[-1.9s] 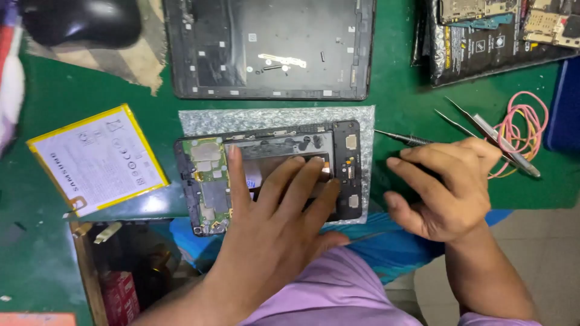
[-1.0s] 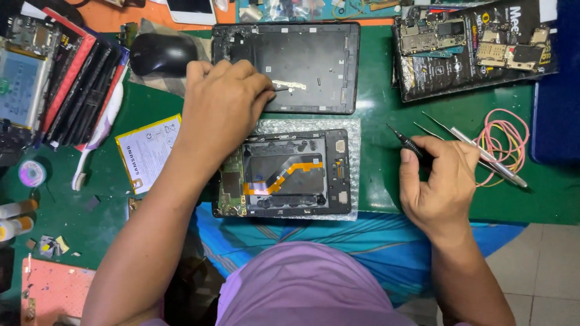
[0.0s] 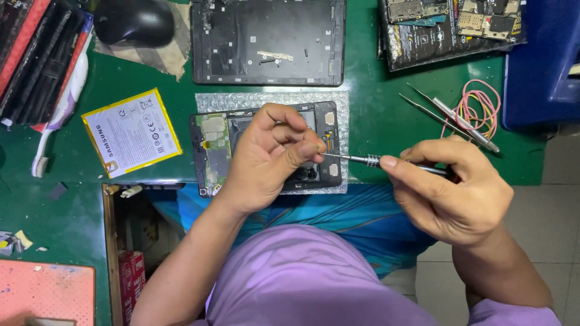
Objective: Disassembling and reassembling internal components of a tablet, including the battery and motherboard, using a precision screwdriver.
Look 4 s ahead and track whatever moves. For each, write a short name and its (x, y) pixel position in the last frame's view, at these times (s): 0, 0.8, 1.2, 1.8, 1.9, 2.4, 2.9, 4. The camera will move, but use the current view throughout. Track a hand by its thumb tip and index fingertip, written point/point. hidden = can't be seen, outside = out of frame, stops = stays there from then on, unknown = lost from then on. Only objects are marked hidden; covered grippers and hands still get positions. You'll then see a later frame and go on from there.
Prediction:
precision screwdriver: (385, 163) (388, 164) (384, 167) (381, 170) (384, 167) (385, 163) (378, 168) (324, 161)
left hand: (311, 147)/(300, 128) (323, 153)/(308, 130) (325, 156)/(314, 136) (319, 161)/(305, 124) (320, 157)/(305, 120) (333, 162)/(325, 120) (322, 202)/(330, 146) (319, 195)/(326, 144)
right hand: (398, 166)/(388, 161) (396, 168)/(387, 165) (390, 171)/(388, 159) (388, 176)/(394, 169) (390, 174)/(391, 173) (393, 166)/(394, 157) (389, 171)/(384, 165) (358, 164)/(335, 146)

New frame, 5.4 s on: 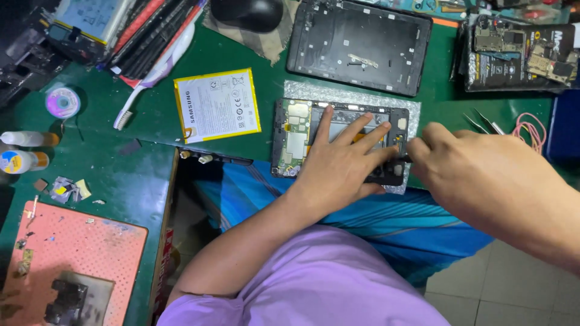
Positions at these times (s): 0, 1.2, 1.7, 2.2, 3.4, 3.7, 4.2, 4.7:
precision screwdriver: (406, 158) (458, 141) (445, 142) (444, 144) (460, 130) (463, 137) (465, 136) (478, 131)
left hand: (383, 191)/(396, 148) (347, 60)/(345, 57) (348, 45)/(343, 55) (357, 47)/(355, 56) (412, 107)/(406, 106) (418, 124)/(425, 105) (400, 100)/(409, 89) (424, 103)/(416, 71)
right hand: (443, 165)/(438, 162) (457, 146)/(463, 138) (445, 148)/(451, 138) (451, 142)/(447, 137) (468, 133)/(468, 125) (469, 140)/(472, 131) (472, 140)/(474, 133) (485, 136)/(489, 129)

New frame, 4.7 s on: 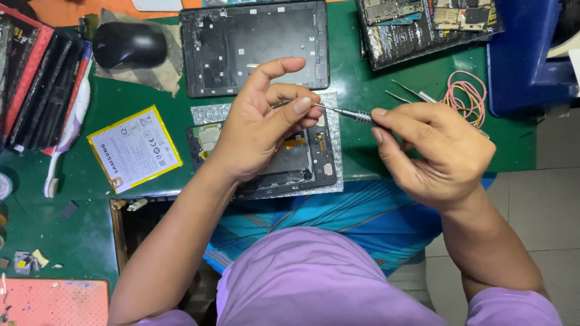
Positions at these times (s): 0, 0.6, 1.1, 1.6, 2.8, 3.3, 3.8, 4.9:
precision screwdriver: (368, 119) (369, 115) (348, 107) (353, 108) (340, 108) (336, 106) (323, 104) (310, 99)
left hand: (307, 102)/(300, 67) (306, 101)/(293, 52) (312, 112)/(328, 72) (317, 106)/(335, 71) (295, 120)/(312, 106) (299, 134)/(314, 111) (317, 163)/(313, 112) (328, 187)/(310, 112)
right hand: (378, 123)/(376, 115) (375, 118)/(375, 107) (362, 109)/(356, 101) (366, 112)/(364, 103) (355, 111)/(349, 102) (354, 110)/(347, 102) (347, 105)/(356, 112) (330, 89)/(323, 87)

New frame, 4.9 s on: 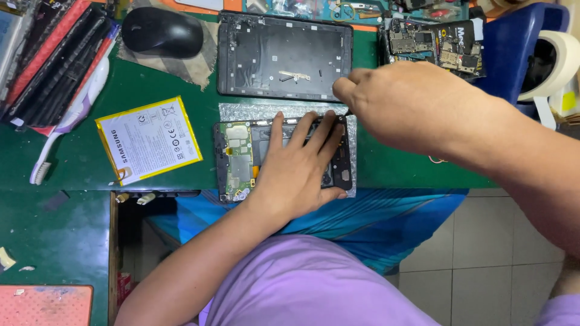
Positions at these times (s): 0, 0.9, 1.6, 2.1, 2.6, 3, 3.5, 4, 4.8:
precision screwdriver: (348, 111) hidden (394, 104) (397, 107) (395, 112) (391, 117) (392, 120) (387, 124) (369, 119)
left hand: (347, 194)/(340, 124) (348, 200)/(339, 138) (298, 78)/(296, 75) (302, 75)/(296, 75) (320, 81)/(318, 79) (347, 102)/(343, 84) (341, 107)/(348, 98) (347, 103)/(352, 102) (331, 120)/(361, 82)
right hand: (372, 104)/(360, 102) (365, 104)/(363, 104) (397, 107)/(403, 102) (398, 106)/(403, 104) (394, 111)/(398, 108) (391, 117)/(397, 114) (388, 122)/(392, 117) (383, 124)/(388, 120) (377, 123)/(384, 123)

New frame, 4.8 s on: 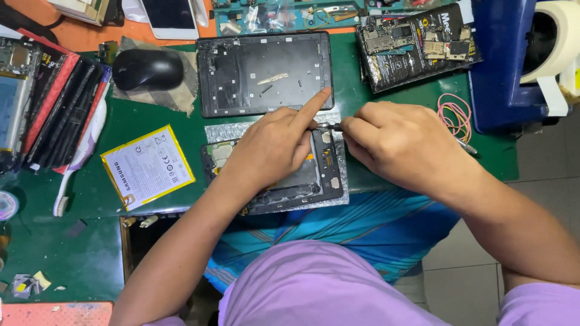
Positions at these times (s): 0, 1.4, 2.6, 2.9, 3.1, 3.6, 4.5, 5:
left hand: (305, 131)/(327, 91) (300, 132)/(322, 94) (302, 136)/(316, 78) (301, 134)/(319, 81) (299, 133)/(317, 81) (296, 134)/(311, 77) (294, 141)/(304, 75) (292, 144)/(294, 75)
right hand: (347, 131)/(355, 130) (345, 130)/(351, 129) (341, 125)/(351, 119) (342, 124)/(352, 120) (341, 124)/(352, 121) (342, 123)/(354, 123) (321, 122)/(303, 113) (326, 109)/(312, 96)

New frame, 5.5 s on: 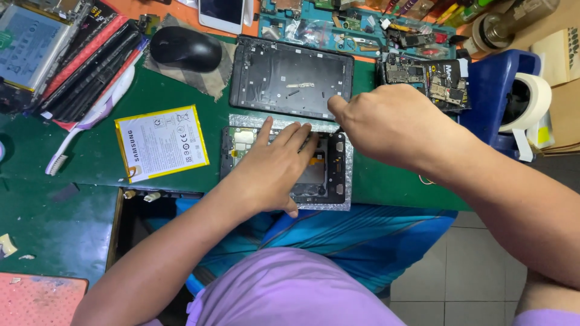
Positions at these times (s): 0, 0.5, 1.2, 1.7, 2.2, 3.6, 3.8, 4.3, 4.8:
precision screwdriver: (341, 129) (341, 125) (364, 123) (395, 142) (388, 146) (371, 200) stops
left hand: (293, 217)/(315, 133) (293, 213)/(314, 127) (302, 215)/(317, 133) (282, 99)/(279, 96) (273, 87)/(271, 87) (331, 199)/(314, 183) (330, 200)/(316, 184) (333, 199)/(323, 190) (334, 197)/(328, 184)
right hand: (356, 118)/(356, 115) (359, 115)/(347, 116) (372, 131)/(378, 123) (394, 144)/(401, 137) (393, 149)/(394, 144) (377, 207)/(377, 204) stops

